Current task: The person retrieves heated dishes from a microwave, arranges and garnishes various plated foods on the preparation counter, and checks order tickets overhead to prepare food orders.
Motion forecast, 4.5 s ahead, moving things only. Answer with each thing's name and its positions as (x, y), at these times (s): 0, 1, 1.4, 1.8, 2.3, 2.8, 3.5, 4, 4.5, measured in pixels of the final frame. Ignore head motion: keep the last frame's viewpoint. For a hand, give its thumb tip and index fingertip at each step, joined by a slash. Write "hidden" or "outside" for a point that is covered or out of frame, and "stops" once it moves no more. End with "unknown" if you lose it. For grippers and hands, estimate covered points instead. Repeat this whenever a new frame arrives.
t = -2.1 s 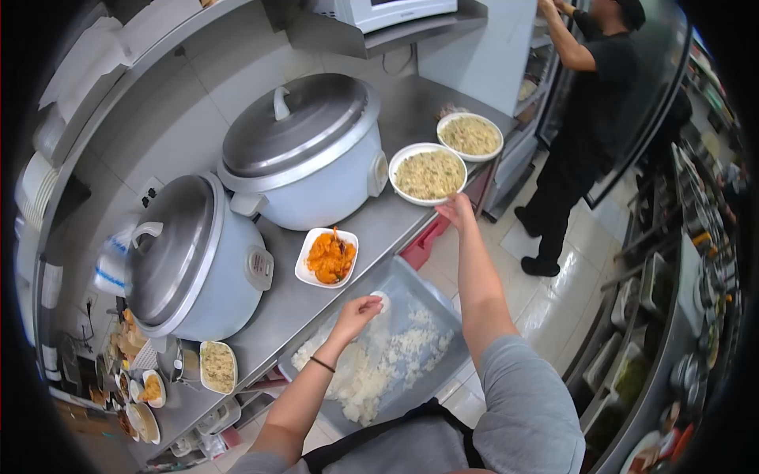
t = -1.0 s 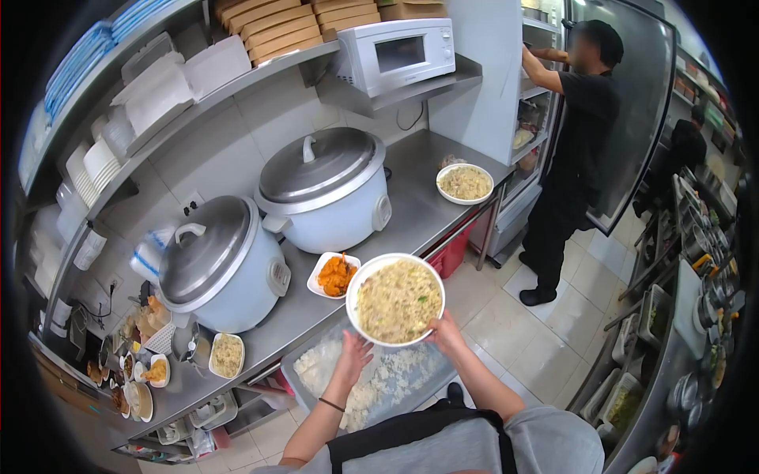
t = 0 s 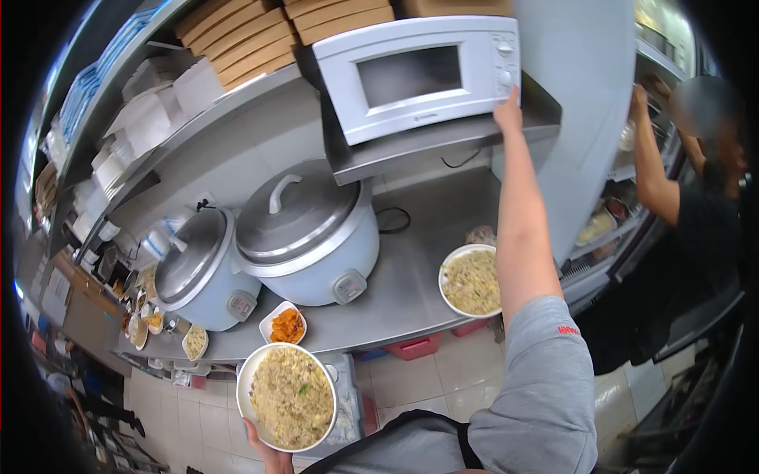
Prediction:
white bowl of fried rice with green garnish: hidden (308, 408) (271, 445) (260, 446) (275, 312) (389, 210) (269, 362) (245, 454) (181, 439)
white bowl of yellow fried rice with corn: hidden (412, 81) (404, 79) (411, 65) (528, 201) (600, 338) (468, 359) (290, 332) (210, 320)
white microwave door: (406, 78) (406, 78) (406, 78) (406, 78) (406, 78) (422, 102) hidden hidden hidden
right hand: (499, 102)/(518, 83) (446, 100)/(436, 103) (400, 75)/(412, 83) (419, 68)/(420, 75) (575, 234)/(563, 222) (613, 379)/(615, 358) (514, 382)/(517, 356) (321, 319)/(316, 313) (221, 306)/(224, 301)

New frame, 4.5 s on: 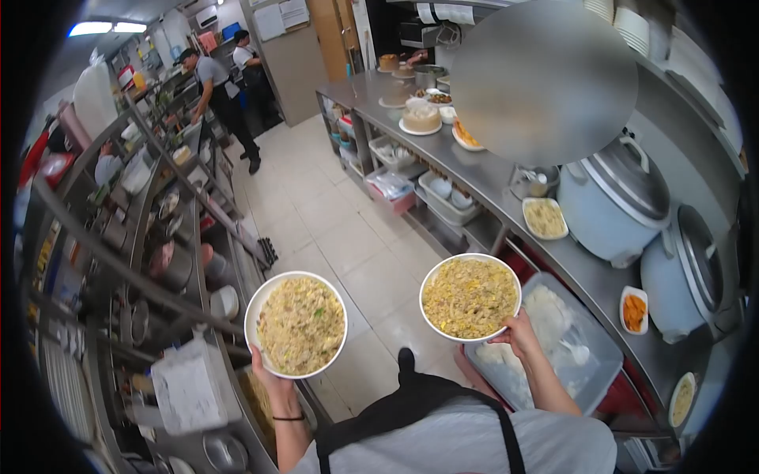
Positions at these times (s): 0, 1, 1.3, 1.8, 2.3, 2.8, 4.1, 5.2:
white bowl of fried rice with green garnish: (296, 325) (278, 131) (300, 99) (323, 79) (336, 79) stops
white bowl of yellow fried rice with corn: (471, 297) (352, 135) (351, 107) (352, 89) (358, 87) stops
square white dish of stir-fried meat and greens: (439, 97) (439, 97) (439, 97) (439, 97) (439, 97) (439, 97) (435, 89) (371, 85)
left hand: (251, 343)/(267, 325) (257, 134)/(266, 135) (281, 101)/(289, 101) (312, 75)/(319, 79) (327, 71)/(333, 77) (341, 59)/(340, 60) (405, 67)/(409, 71) (360, 80)/(358, 78)
right hand: (504, 318)/(504, 303) (360, 134)/(369, 135) (357, 104)/(366, 105) (353, 86)/(360, 89) (355, 86)/(363, 90) (382, 86)/(382, 86) (437, 87)/(440, 90) (427, 87)/(436, 89)

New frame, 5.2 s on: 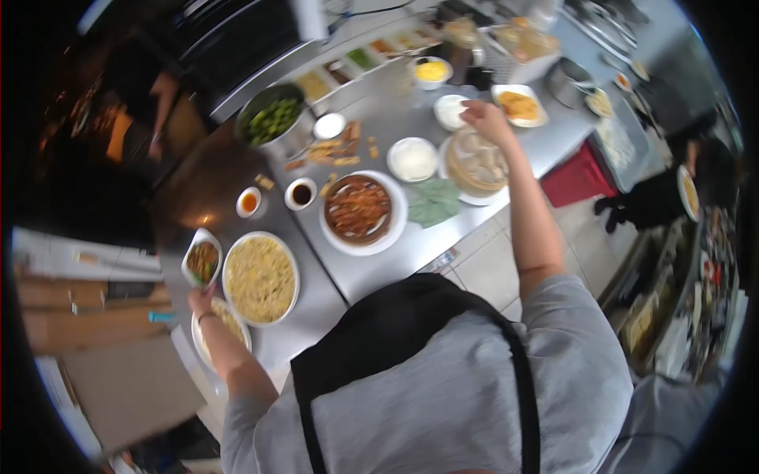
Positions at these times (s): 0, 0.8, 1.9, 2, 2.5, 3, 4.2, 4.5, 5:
square white dish of stir-fried meat and greens: (203, 260) (209, 243) (202, 259) stops
large white bowl of stir-fried noodles: hidden (603, 127) (574, 124) (574, 121) (486, 100) (332, 148) (341, 123) (333, 124) (331, 117)
left hand: (210, 281)/(203, 286) (230, 190)/(230, 191) (559, 118)/(553, 121) (558, 105)/(549, 106) (437, 105)/(438, 102) (280, 173)/(292, 162) (290, 139)/(303, 133) (281, 144)/(295, 136) (282, 135)/(295, 128)
right hand: (461, 113)/(462, 102) (629, 103)/(628, 98) (600, 137)/(591, 126) (602, 132)/(592, 120) (531, 81)/(502, 76) (356, 63)/(355, 64) (357, 48)/(358, 48) (337, 76)/(333, 73) (339, 72)/(336, 72)

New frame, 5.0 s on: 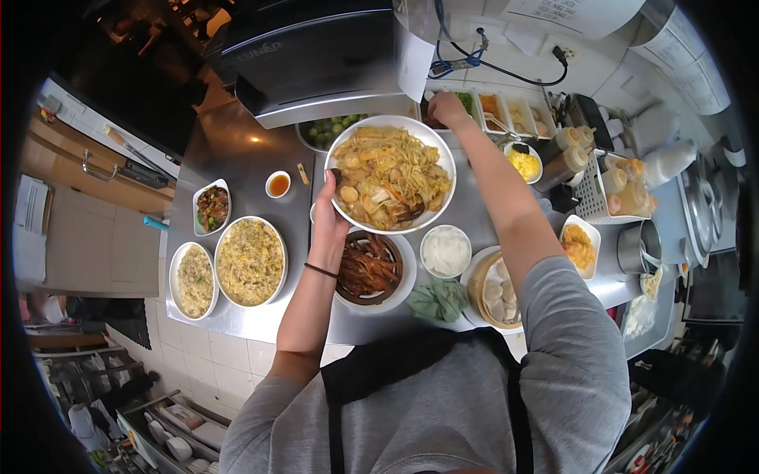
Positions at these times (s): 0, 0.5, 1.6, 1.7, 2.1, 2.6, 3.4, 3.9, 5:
large white bowl of stir-fried noodles: (390, 174) (391, 180) (347, 273) (348, 303) (377, 369) (384, 359) (393, 318) (409, 298) (152, 256)
green cleaning cloth: (438, 300) (438, 300) (438, 300) (431, 296) (470, 354) (458, 343) (445, 375) (405, 389) (432, 318)
left hand: (328, 168)/(349, 161) (330, 173)/(350, 166) (275, 313)/(295, 284) (277, 351)/(292, 319) (307, 416)/(324, 388) (310, 402)/(330, 374) (314, 370)/(332, 343) (335, 358)/(353, 331) (128, 291)/(134, 275)
right hand: (435, 108)/(431, 105) (434, 108)/(432, 104) (453, 309)/(446, 306) (448, 312)/(446, 307) (470, 355)/(474, 350) (472, 378)/(454, 375) (471, 390)/(465, 390) (427, 397)/(418, 398) (437, 326)/(426, 315)

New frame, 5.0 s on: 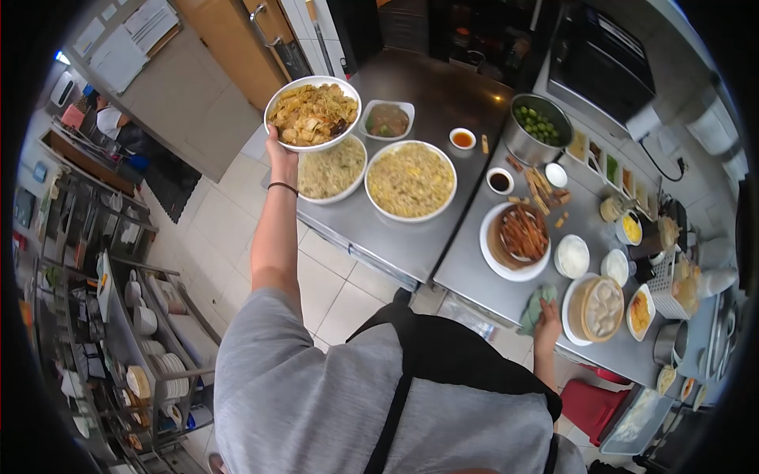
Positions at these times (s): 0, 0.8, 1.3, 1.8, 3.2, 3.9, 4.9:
large white bowl of stir-fried noodles: (313, 114) (343, 109) (353, 107) stops
green cleaning cloth: (536, 308) (547, 293) (562, 279) (535, 414) (676, 388) (663, 408) (632, 416)
small square dish of fried rice: (666, 379) (666, 379) (666, 379) (666, 379) (669, 379) (642, 392) (653, 346)
square white dish of orange glazed shrimp: (688, 387) (688, 387) (688, 387) (688, 387) (691, 387) (678, 400) (648, 387)
left hand: (269, 121)/(283, 115) (316, 95)/(330, 102) (348, 90)/(338, 93) (636, 218)/(634, 201) (665, 379)/(665, 374) (625, 404)/(623, 394) (639, 396)/(639, 387)
right hand: (546, 312)/(544, 298) (550, 307)/(560, 293) (551, 289)/(563, 281) (541, 420)/(543, 409) (686, 386)/(682, 384) (672, 402)/(670, 399) (639, 396)/(636, 392)

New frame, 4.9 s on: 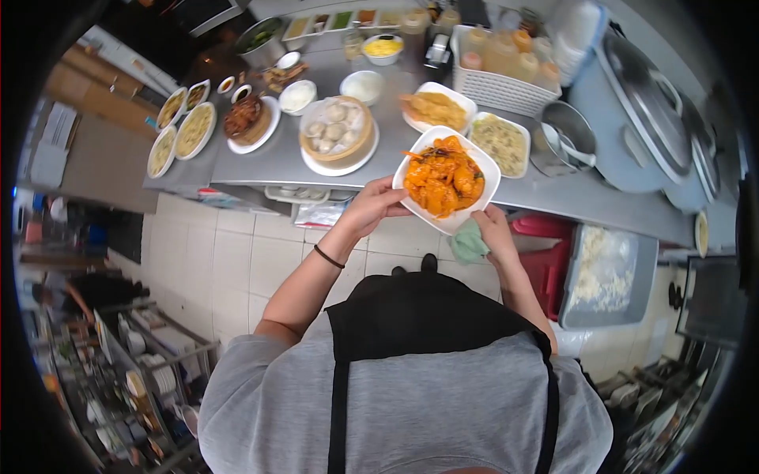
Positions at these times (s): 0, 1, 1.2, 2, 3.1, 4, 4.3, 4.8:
green cleaning cloth: (470, 242) hidden hidden hidden hidden (403, 162) stops
square white dish of orange glazed shrimp: (446, 179) (382, 157) (378, 158) (372, 157) (382, 166) (364, 159) (367, 165) (346, 158)
left hand: (409, 190)/(420, 182) (352, 157)/(362, 149) (351, 154)/(360, 146) (341, 161)/(352, 153) (349, 163)/(360, 153) (333, 161)/(342, 155) (335, 164)/(345, 154) (312, 169)/(322, 160)
right hand: (471, 207)/(463, 203) (361, 124)/(366, 118) (360, 123)/(366, 118) (355, 114)/(360, 109) (367, 126)/(357, 132) (387, 123)/(369, 131) (371, 132)/(349, 136) (411, 116)/(391, 111)

